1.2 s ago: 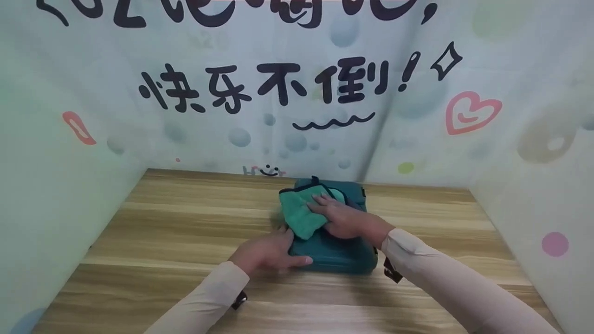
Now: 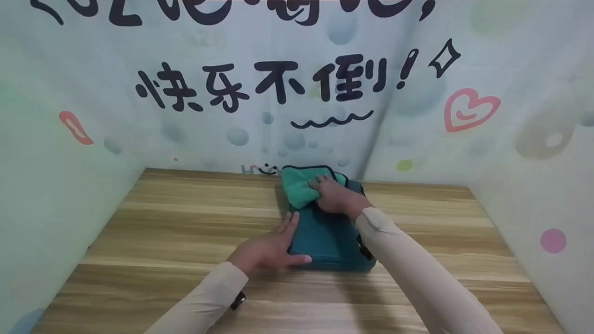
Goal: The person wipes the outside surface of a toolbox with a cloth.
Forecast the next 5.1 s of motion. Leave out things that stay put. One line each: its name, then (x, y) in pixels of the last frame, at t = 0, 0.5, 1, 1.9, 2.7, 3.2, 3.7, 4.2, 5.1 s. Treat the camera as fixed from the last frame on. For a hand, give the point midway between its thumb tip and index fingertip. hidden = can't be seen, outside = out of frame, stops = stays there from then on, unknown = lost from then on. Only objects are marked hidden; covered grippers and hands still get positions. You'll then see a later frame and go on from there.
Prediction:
green cloth with black trim: (308, 186) (304, 196) (301, 204) (330, 182) (339, 195) (336, 215) (339, 242) (340, 244) (352, 261)
right hand: (310, 182) (309, 195) (310, 203) (337, 178) (346, 193) (346, 215) (347, 240) (349, 241) (365, 259)

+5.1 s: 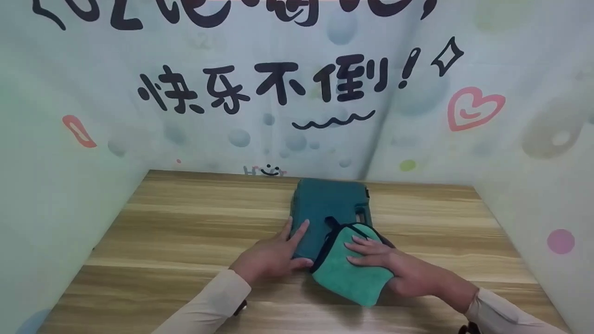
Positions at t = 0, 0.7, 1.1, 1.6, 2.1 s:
green cloth with black trim: (354, 263) (370, 263) (392, 242) (458, 206) (428, 225)
right hand: (367, 261) (384, 258) (401, 234) (461, 192) (428, 223)

